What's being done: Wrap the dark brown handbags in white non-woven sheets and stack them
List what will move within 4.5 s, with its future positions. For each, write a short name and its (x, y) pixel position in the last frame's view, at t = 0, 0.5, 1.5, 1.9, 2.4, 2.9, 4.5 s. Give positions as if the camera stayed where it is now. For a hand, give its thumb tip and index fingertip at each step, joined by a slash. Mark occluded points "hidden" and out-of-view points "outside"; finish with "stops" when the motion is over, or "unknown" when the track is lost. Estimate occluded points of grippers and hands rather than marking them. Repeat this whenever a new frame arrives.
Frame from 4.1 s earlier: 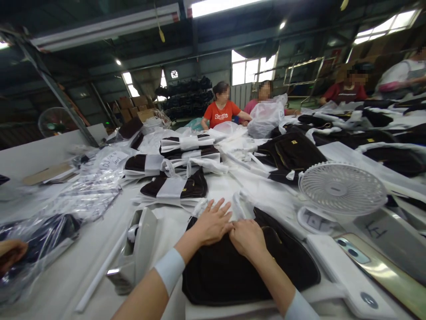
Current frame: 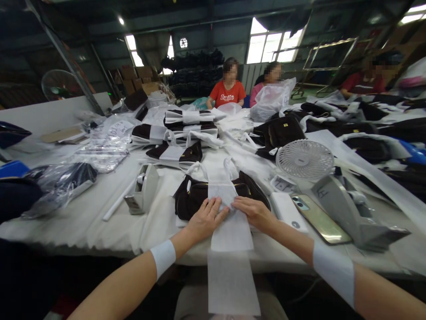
white non-woven wrapping strip: (229, 227) (227, 233) (224, 229) (225, 229) (227, 229) (223, 199) (223, 197)
white non-woven liner sheet: hidden hidden (221, 221) (224, 222) (224, 222) (226, 227) (248, 222)
left hand: (218, 216)/(228, 207) (215, 223)/(227, 217) (209, 212)/(220, 200) (217, 210)/(220, 201) (215, 212)/(224, 202) (218, 223)/(224, 206) (244, 225)/(232, 191)

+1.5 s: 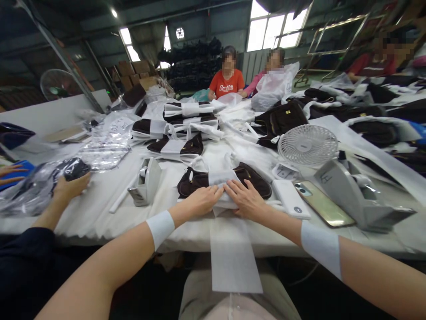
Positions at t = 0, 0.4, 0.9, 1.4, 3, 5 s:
white non-woven wrapping strip: (228, 218) (229, 217) (231, 218) (225, 188) stops
white non-woven liner sheet: (223, 206) (226, 207) (226, 207) (229, 213) (251, 210) (243, 218)
left hand: (212, 202)/(223, 190) (220, 200)/(223, 191) (218, 202)/(227, 192) (222, 212)/(226, 195) (247, 212)/(234, 181) (240, 203)/(234, 183)
right hand: (233, 208)/(224, 186) (242, 207)/(227, 191) (250, 246)/(233, 236) (241, 205)/(236, 203) (278, 207)/(278, 205) outside

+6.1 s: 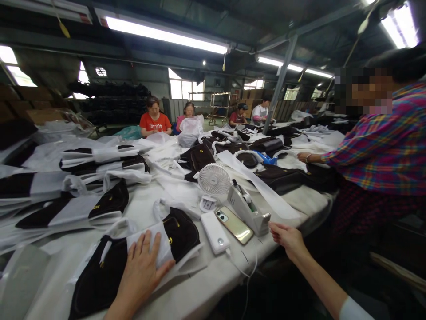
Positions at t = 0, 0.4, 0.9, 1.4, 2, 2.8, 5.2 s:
dark brown handbag: (140, 256) (140, 256) (140, 256) (140, 256) (140, 256) (140, 256) (148, 244)
white non-woven liner sheet: (174, 269) (174, 269) (174, 269) (174, 269) (174, 269) (174, 269) (134, 289)
left hand: (166, 257)/(157, 234) (170, 254)/(159, 228) (168, 250)/(159, 225) (167, 250)/(160, 225) (162, 259)/(162, 236) (162, 259)/(161, 235) (120, 287)/(128, 285)

